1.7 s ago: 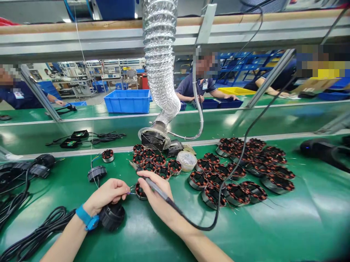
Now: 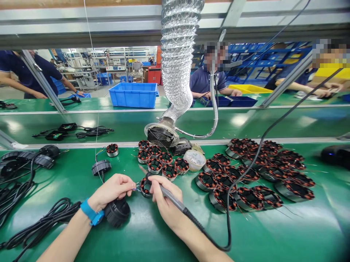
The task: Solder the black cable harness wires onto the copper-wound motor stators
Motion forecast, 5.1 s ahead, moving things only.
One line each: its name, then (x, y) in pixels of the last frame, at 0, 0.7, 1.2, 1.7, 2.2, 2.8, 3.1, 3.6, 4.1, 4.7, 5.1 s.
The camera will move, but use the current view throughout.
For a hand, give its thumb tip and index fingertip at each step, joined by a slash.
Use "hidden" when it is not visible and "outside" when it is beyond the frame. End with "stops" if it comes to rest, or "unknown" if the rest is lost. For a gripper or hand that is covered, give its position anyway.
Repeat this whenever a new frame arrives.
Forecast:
grey soldering iron: (167, 194) (145, 191) (148, 195) hidden hidden (157, 196) (154, 195) (154, 194) (179, 223) (178, 219) (177, 218)
black cable harness with round cap: (117, 212) (117, 214) (116, 214) (118, 206) (116, 216) (115, 219) (116, 218) (116, 219) stops
left hand: (138, 184)/(134, 192) (139, 182)/(134, 191) (139, 191)/(135, 192) (137, 191)/(137, 191) (135, 192)/(134, 194) (140, 193)/(135, 196) (140, 191)/(135, 195) (141, 192)/(136, 197) stops
right hand: (155, 181)/(148, 180) (139, 185)/(129, 177) (142, 188)/(133, 181) unknown

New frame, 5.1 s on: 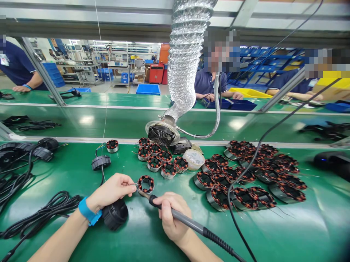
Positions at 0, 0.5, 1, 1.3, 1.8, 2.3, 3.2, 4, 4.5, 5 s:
grey soldering iron: (177, 214) (179, 211) (170, 205) (154, 193) (152, 190) (153, 187) (153, 189) stops
left hand: (140, 188)/(135, 194) (140, 188)/(134, 192) (139, 187)/(134, 192) (139, 187)/(134, 191) (140, 187)/(134, 191) (141, 191)/(132, 192) (140, 189)/(132, 194) (142, 188)/(133, 190) (141, 183)/(133, 192) (132, 186)/(125, 194)
right hand: (165, 199)/(154, 204) (169, 196)/(158, 199) (158, 189)/(151, 184) (143, 194)/(144, 173) (144, 193)/(141, 175) (143, 194)/(143, 175) (142, 195)/(143, 175) stops

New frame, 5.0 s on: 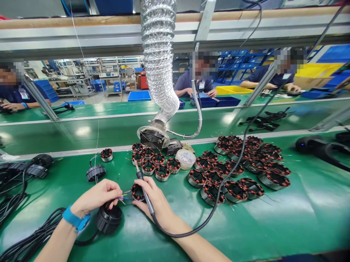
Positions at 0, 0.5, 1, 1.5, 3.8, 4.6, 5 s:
grey soldering iron: (145, 195) (145, 195) (151, 190) (171, 192) (160, 183) (152, 185) (148, 187)
copper-wound stator: (138, 191) (138, 192) (140, 194) (143, 195) (98, 130) stops
black cable harness with round cap: (109, 218) (113, 218) (108, 224) (119, 228) (75, 133) stops
black cable harness with round cap: hidden hidden hidden hidden hidden (36, 166) (75, 176)
black cable harness with round cap: hidden hidden hidden hidden hidden (26, 176) (61, 191)
left hand: (126, 192)/(120, 202) (134, 190)/(129, 199) (123, 182)/(123, 186) (143, 209)/(142, 186) (90, 119)/(88, 111) (35, 178)/(28, 185) (58, 188)/(57, 194)
right hand: (136, 203)/(134, 182) (136, 203)/(134, 183) (139, 193)/(140, 177) (162, 180)/(160, 171) (157, 179)/(151, 171) (149, 180)/(143, 170) (146, 180)/(140, 170)

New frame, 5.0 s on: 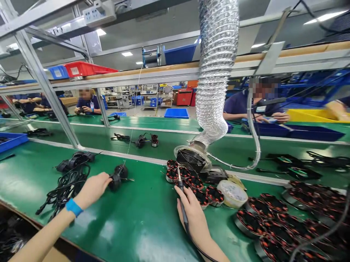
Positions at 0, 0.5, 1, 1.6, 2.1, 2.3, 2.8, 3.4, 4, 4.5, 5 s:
grey soldering iron: (183, 207) (183, 211) (187, 208) (189, 206) (189, 205) (188, 205) (189, 205) (188, 204) (189, 208) (189, 208) (193, 208)
black cable harness with round cap: (121, 173) (139, 189) (139, 189) (148, 198) (174, 230) (174, 230) (174, 230) (174, 230) (174, 230) (174, 230) (165, 216)
black cable harness with round cap: (114, 181) (130, 199) stops
thin silver solder wire: (130, 142) (123, 151) (154, 165) (163, 156) stops
left hand: (111, 178)/(108, 183) (84, 173)/(89, 164) (155, 203)/(150, 215) (162, 187)/(155, 190) (172, 191)/(164, 196) (176, 192)/(167, 200) (177, 187)/(171, 193) (182, 190)/(175, 194) (183, 199)/(175, 205) (174, 221)/(170, 216) (171, 199)/(166, 205)
right hand: (182, 200)/(176, 187) (179, 204)/(175, 192) (181, 206)/(179, 189) (176, 208)/(181, 188) (175, 207)/(180, 188) (174, 208)/(180, 188) (175, 208)/(180, 188) stops

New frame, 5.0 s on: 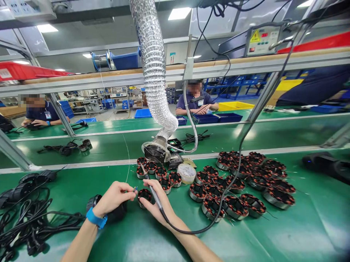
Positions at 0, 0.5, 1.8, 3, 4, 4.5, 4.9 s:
grey soldering iron: (155, 195) (150, 192) (148, 199) (165, 194) (167, 193) (166, 194) (148, 192)
black cable harness with round cap: (117, 210) (97, 209) (120, 198) (121, 196) (121, 196) (121, 197) (120, 200)
right hand: (143, 199)/(143, 182) (139, 190)/(138, 182) (140, 195)/(135, 186) (151, 188)/(147, 193) (155, 185)/(149, 190) (154, 186)/(148, 190) (142, 187)/(137, 180)

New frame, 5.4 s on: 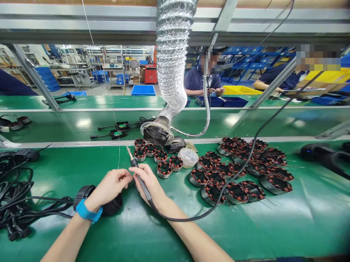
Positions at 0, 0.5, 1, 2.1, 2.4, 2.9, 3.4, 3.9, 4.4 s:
grey soldering iron: (142, 183) (142, 183) (148, 178) (170, 179) (169, 179) (169, 181) (172, 180) (170, 181) (173, 181)
right hand: (137, 176)/(128, 168) (137, 178)/(128, 170) (139, 178)/(136, 167) (156, 173)/(151, 178) (155, 174)/(150, 179) (155, 176)/(150, 180) (157, 174)/(151, 179) (155, 175)/(150, 180) (158, 174)/(152, 179)

